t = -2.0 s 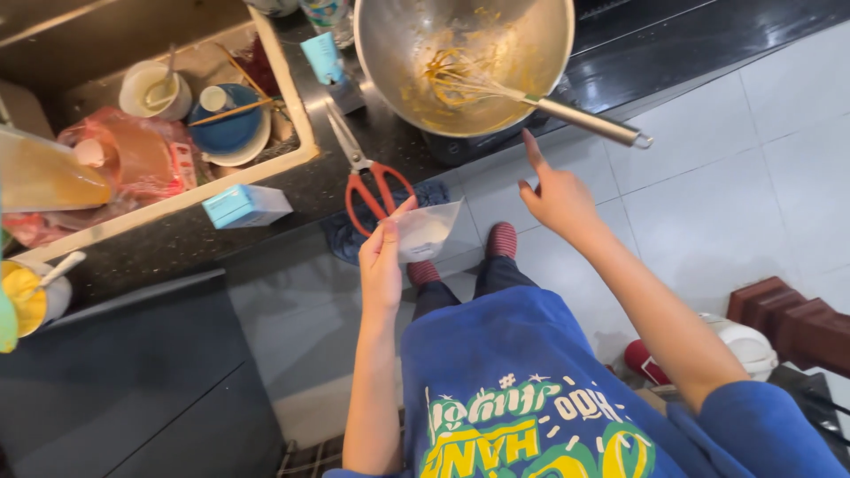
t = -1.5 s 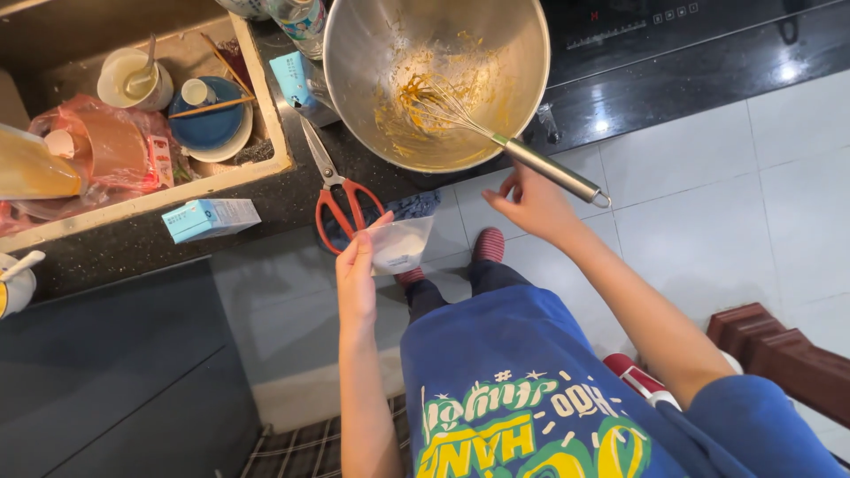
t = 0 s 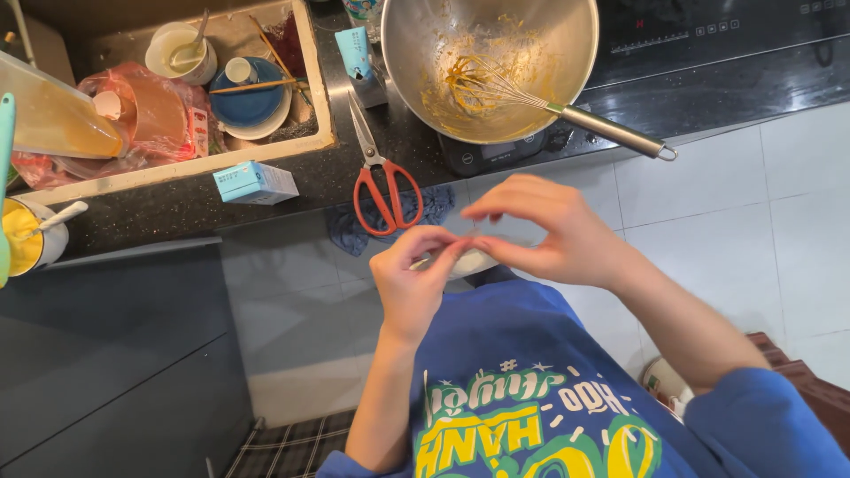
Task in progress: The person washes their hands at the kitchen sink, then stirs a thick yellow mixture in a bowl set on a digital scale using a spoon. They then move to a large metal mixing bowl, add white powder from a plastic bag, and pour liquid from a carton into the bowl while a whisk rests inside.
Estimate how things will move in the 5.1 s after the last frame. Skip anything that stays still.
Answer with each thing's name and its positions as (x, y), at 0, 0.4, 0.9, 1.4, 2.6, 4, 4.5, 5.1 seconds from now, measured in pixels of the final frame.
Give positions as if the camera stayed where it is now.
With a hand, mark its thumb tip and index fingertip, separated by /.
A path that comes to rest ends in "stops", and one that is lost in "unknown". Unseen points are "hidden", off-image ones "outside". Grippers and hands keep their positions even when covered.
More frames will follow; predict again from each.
small clear plastic bag of white powder: (465, 259) (475, 277) (493, 258) (497, 245) (503, 257) (487, 245) (492, 255) (487, 264)
left hand: (461, 240)/(453, 235) (459, 248)/(457, 246) (481, 235)/(479, 235) (485, 222)/(478, 221) (490, 232)/(487, 228) (472, 225)/(467, 223) (476, 228)/(474, 224) (467, 239)/(469, 232)
right hand: (483, 246)/(473, 216) (474, 248)/(474, 247) (524, 183)/(546, 133) (518, 191)/(538, 138) (504, 232)/(503, 229) (498, 195)/(492, 162) (488, 227)/(487, 226) (484, 234)/(476, 241)

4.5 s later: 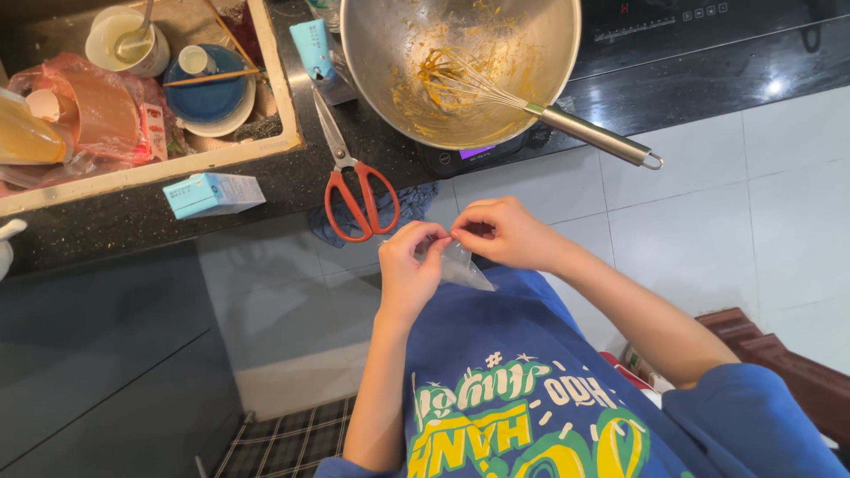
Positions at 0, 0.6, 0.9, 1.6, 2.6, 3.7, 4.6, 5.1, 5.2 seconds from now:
small clear plastic bag of white powder: (462, 267) (457, 277) (459, 286) (325, 276) (359, 237) (385, 209) (388, 198) stops
red-handled scissors: (347, 169) (347, 169) (347, 169) (365, 152) (426, 233) (432, 193) (419, 170) (414, 164) (411, 155)
left hand: (446, 239)/(443, 236) (435, 253)/(436, 247) (445, 290)/(425, 260) (313, 271)/(317, 269) (348, 228)/(344, 222) (376, 196)/(375, 192) (384, 183)/(386, 179) stops
right hand: (457, 238)/(457, 236) (454, 244)/(446, 252) (441, 270)/(436, 269) (380, 197)/(408, 171) (466, 291)/(440, 208) (461, 256)/(447, 193) (442, 233)/(430, 177) (432, 216)/(445, 198) (425, 209)/(450, 195)

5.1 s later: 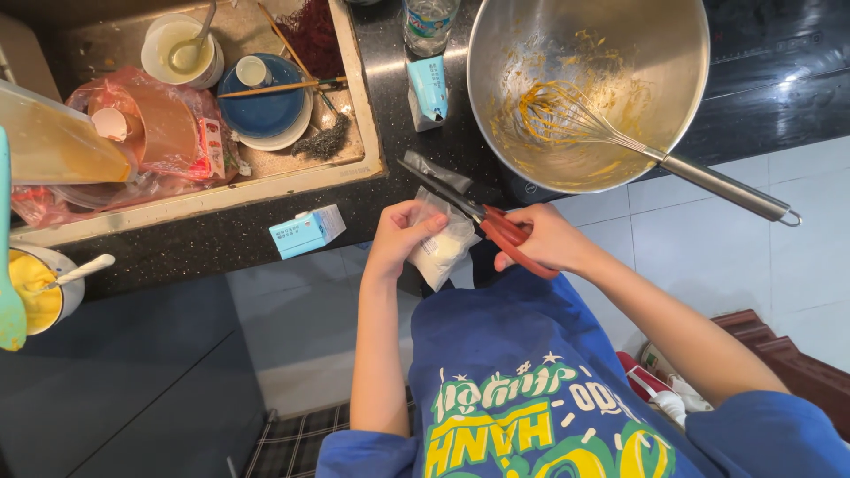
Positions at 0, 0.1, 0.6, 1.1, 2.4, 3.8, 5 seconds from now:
small clear plastic bag of white powder: (442, 242) (442, 242) (423, 260) (460, 299) (594, 65) (604, 23) (586, 42)
red-handled scissors: (483, 218) (481, 208) (447, 183) (445, 184) (529, 118) stops
left hand: (442, 221)/(442, 217) (440, 223)/(440, 218) (415, 243)/(412, 240) (448, 283)/(444, 276) (662, 150)/(552, 16) (618, 88)/outside (572, 57)/(545, 51)
right hand: (496, 268)/(505, 245) (489, 260)/(512, 242) (445, 211)/(479, 201) (448, 221)/(459, 193) (664, 9)/(613, 37) (599, 53)/outside (622, 48)/(592, 30)

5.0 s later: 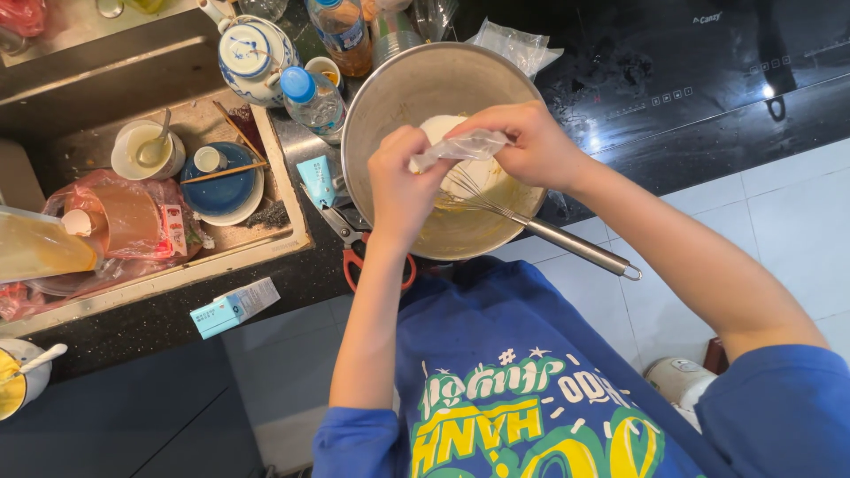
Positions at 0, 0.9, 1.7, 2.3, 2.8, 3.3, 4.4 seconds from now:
small clear plastic bag of white powder: (462, 146) (458, 132) (465, 120) (471, 164) (461, 162) (445, 131) (542, 76)
left hand: (457, 157)/(431, 155) (427, 136)/(430, 126) (448, 152)/(437, 132) (425, 158)/(431, 144) (428, 159)/(420, 157) (421, 152)/(421, 141) (525, 203)/(516, 180)
right hand: (492, 149)/(461, 139) (487, 125)/(475, 127) (497, 108)/(486, 82) (486, 143)/(460, 132) (486, 150)/(473, 141) (476, 145)/(468, 125) (583, 76)/(579, 58)

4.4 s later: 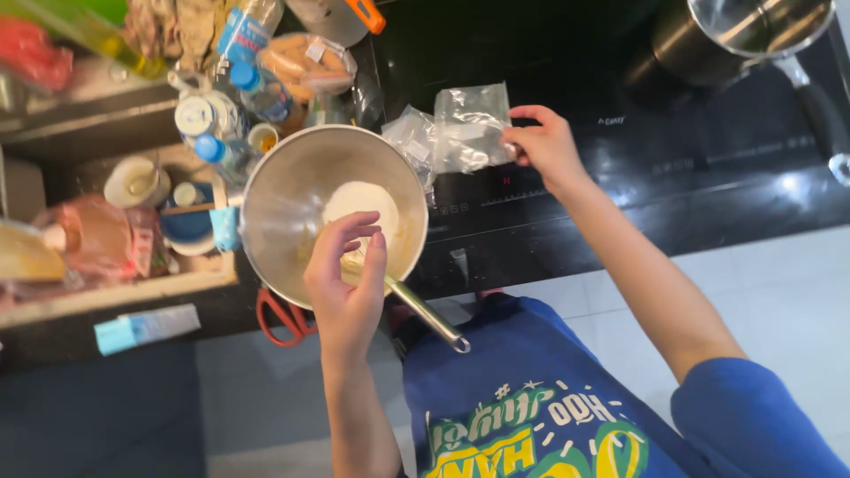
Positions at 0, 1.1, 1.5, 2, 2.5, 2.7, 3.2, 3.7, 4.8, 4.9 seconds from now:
left hand: (374, 233)/(370, 213) (303, 328)/(296, 312) (328, 325)/(326, 327) (397, 339)/(379, 286) (401, 332)/(377, 285) (400, 331)/(378, 285) (400, 328)/(375, 285) (399, 330)/(371, 285) (390, 332)/(352, 283) (390, 333)/(352, 285)
right hand: (505, 130)/(507, 114) (430, 319)/(432, 274) (434, 316)/(444, 267) (433, 318)/(446, 267) (443, 317)/(457, 263) (444, 318)/(457, 262) (445, 319)/(459, 262) (443, 319)/(457, 263) (439, 320)/(451, 262) (437, 318)/(449, 262)

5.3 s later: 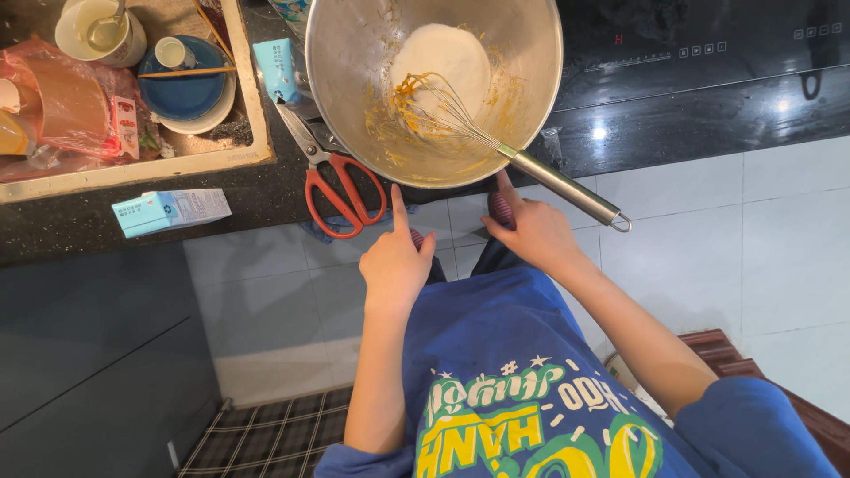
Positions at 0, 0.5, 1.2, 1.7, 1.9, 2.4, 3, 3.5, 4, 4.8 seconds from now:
opened light blue milk carton: (280, 72) (280, 72) (280, 72) (280, 72) (280, 72) (280, 72) (257, 63) (566, 133) (581, 64) (570, 58)
left hand: (433, 238)/(390, 186) (432, 239)/(389, 189) (432, 241)/(388, 191) (428, 239)/(383, 190) (423, 236)/(376, 188) (350, 154)/(297, 126) (294, 82)/(261, 84) (539, 196)/(523, 150) (434, 148)/(386, 99) (409, 149)/(393, 123)
right hand: (484, 223)/(502, 164) (482, 223)/(502, 164) (482, 222)/(500, 167) (483, 221)/(496, 170) (484, 222)/(499, 167) (474, 244)/(481, 183) (450, 310)/(432, 257) (573, 238)/(602, 66) (580, 104)/(583, 25) (566, 86)/(564, 28)

